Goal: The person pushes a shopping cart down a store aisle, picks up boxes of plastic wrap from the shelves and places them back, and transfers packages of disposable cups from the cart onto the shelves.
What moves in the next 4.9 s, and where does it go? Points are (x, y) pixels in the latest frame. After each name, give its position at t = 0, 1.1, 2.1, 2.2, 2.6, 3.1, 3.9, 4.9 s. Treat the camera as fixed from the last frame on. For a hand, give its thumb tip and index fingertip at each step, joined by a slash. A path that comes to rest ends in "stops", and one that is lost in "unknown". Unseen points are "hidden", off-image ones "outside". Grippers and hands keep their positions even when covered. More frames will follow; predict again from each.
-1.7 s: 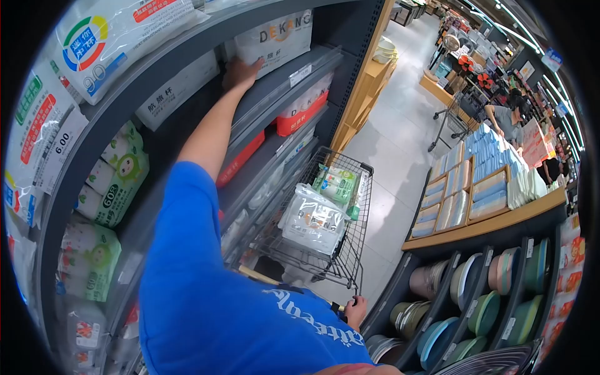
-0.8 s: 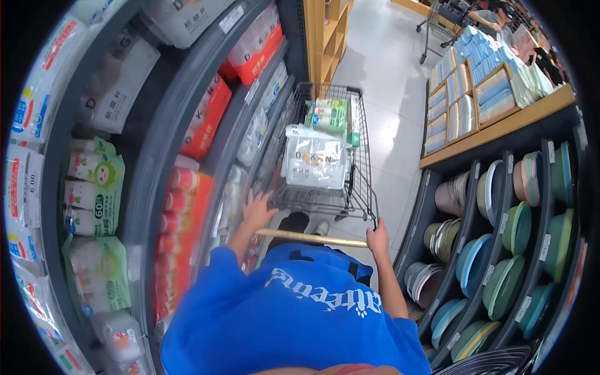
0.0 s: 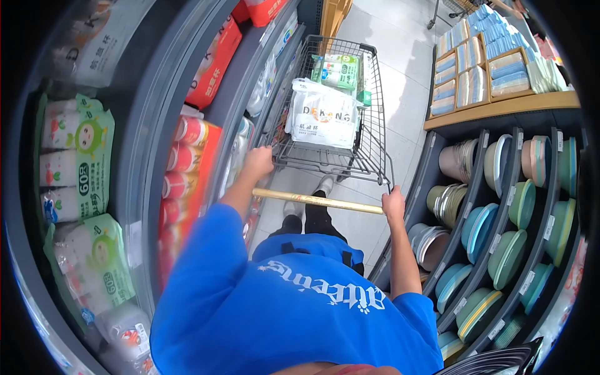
wire shopping cart: (328, 122) (324, 159) (301, 190) (297, 197) (294, 218) (287, 242) (277, 257) (268, 296)
left hand: (267, 161)/(267, 154) (264, 186)/(266, 179) (247, 225)/(244, 217) (244, 230)/(242, 223) (239, 248)/(239, 242) (232, 262)/(231, 259) (229, 279)/(228, 277) (230, 308)/(229, 306)
right hand: (387, 194)/(394, 191) (383, 228)/(389, 228) (351, 256)/(368, 248) (346, 261)/(363, 251) (337, 274)/(352, 266) (325, 295)/(334, 295) (317, 310)/(324, 309) (318, 330)/(322, 327)

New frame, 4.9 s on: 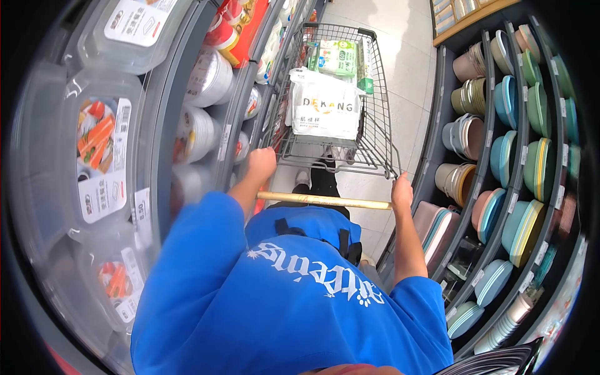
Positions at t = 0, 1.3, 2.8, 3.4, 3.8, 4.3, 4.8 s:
wire shopping cart: (330, 112) (316, 151) (303, 198) (300, 215) (296, 229) (292, 245) (292, 253)
left hand: (269, 157)/(268, 157) (259, 205)/(254, 201) (246, 244)/(245, 244) (248, 262)/(247, 260) (247, 276)/(245, 275) (245, 291)/(245, 290) (246, 299)/(244, 296)
right hand: (398, 180)/(402, 180) (375, 226)/(378, 225) (353, 267)/(356, 264) (352, 282)/(356, 279) (346, 293)/(351, 289) (339, 307)/(344, 305) (336, 312)/(343, 308)

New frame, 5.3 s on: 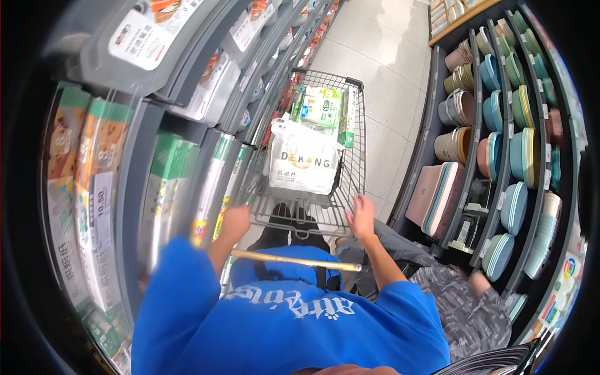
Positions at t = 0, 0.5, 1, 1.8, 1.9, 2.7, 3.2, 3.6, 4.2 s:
wire shopping cart: (309, 164) (304, 170) (301, 170) (290, 190) stops
green and white plastic wrap box: (348, 118) (345, 122) (343, 124) (327, 205) (314, 212) (194, 217) (164, 191) (164, 199) (166, 198)
left hand: (244, 216)/(243, 214) (237, 227)/(236, 221) (237, 225)/(236, 223) (242, 244)/(237, 227) (244, 247)/(236, 224) (173, 283)/(144, 268) (185, 283)/(148, 274) (185, 279)/(148, 273) (184, 277)/(149, 270)
right hand: (348, 211)/(356, 197) (333, 152)/(346, 148) (336, 150)/(345, 149) (364, 230)/(361, 224) (359, 245)/(357, 233) (211, 156)/(215, 140) (165, 127)/(176, 108) (156, 140)/(165, 122) (154, 145)/(163, 127)

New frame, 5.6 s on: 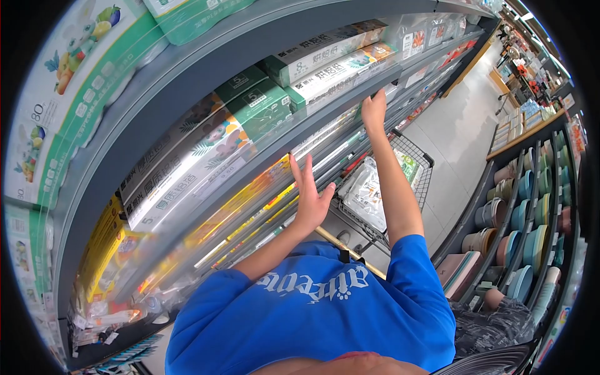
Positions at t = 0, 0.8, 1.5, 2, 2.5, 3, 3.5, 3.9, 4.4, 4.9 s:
wire shopping cart: (380, 192) (380, 201) (383, 198) (386, 198) (398, 190) (406, 188) (408, 182) (410, 181) (417, 174) (423, 162)
left hand: (331, 185)/(307, 155) (322, 223)/(323, 216) (325, 218)/(331, 203) (328, 195)/(336, 181) (338, 199)/(348, 193) (350, 194)/(354, 188) (348, 184)/(353, 178) (353, 184)/(358, 178) (365, 175)/(368, 170) (377, 160)/(381, 157)
right hand: (365, 89)/(372, 88) (354, 253)/(380, 267) (405, 239)/(420, 226) (403, 270)/(410, 271) (410, 260)/(428, 253) (422, 251)/(431, 249) (423, 245)/(428, 244) (425, 243)/(431, 243) (435, 232)/(441, 232) (442, 214)/(448, 216)

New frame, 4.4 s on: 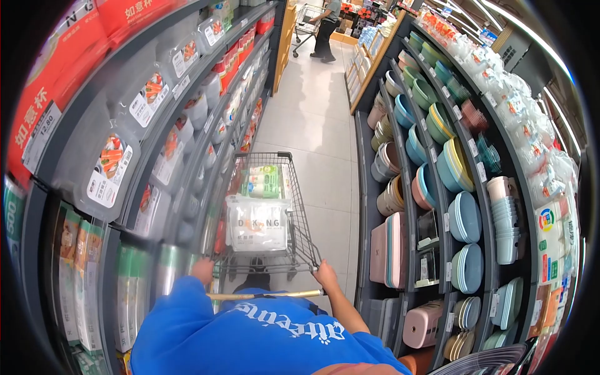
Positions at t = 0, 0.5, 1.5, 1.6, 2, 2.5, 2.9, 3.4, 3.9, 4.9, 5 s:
wire shopping cart: (264, 221) (263, 198) (263, 161) (265, 157) (267, 147) (270, 134) (273, 124) (277, 115) (281, 107) (286, 87) (287, 86)
left hand: (209, 276)/(210, 268) (210, 253)/(212, 246) (219, 205)/(218, 198) (219, 202)/(218, 195) (224, 185)/(223, 180) (230, 164)/(228, 162) (232, 152)/(231, 152) (238, 141)/(236, 138) (243, 130)/(240, 129) (254, 103)/(252, 102) (255, 101)/(253, 101)
right hand: (315, 272)/(323, 265) (313, 247)/(322, 241) (311, 206)/(320, 202) (311, 203)/(320, 199) (313, 189)/(321, 185) (316, 172)/(324, 167) (315, 158)/(324, 155) (318, 147)/(324, 144) (319, 135)/(324, 133) (322, 112)/(328, 110) (323, 109)/(328, 107)

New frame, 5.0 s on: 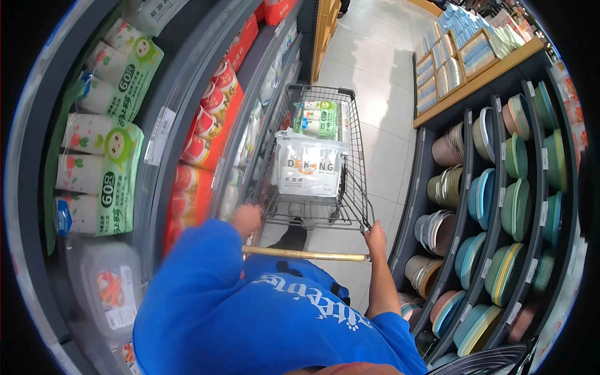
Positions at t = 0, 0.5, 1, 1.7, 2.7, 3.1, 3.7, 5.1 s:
wire shopping cart: (315, 169) (322, 146) (326, 124) (334, 99) (338, 92) (333, 89) (333, 83) (345, 53)
white DEKANG disposable cup pack: (309, 166) (309, 166) (309, 166) (309, 166) (309, 166) (326, 108) (334, 84) outside
left hand: (256, 217)/(253, 213) (264, 195)/(261, 189) (272, 166)/(270, 164) (282, 136)/(281, 134) (287, 131)/(283, 123) (284, 126)/(283, 120) (295, 129)/(288, 119) outside
right hand: (366, 233)/(375, 226) (377, 211)/(385, 204) (384, 183)/(392, 179) (392, 155)/(398, 152) (365, 102)/(372, 101) (340, 117)/(348, 116) (348, 94)/(356, 89) (355, 51)/(353, 50)

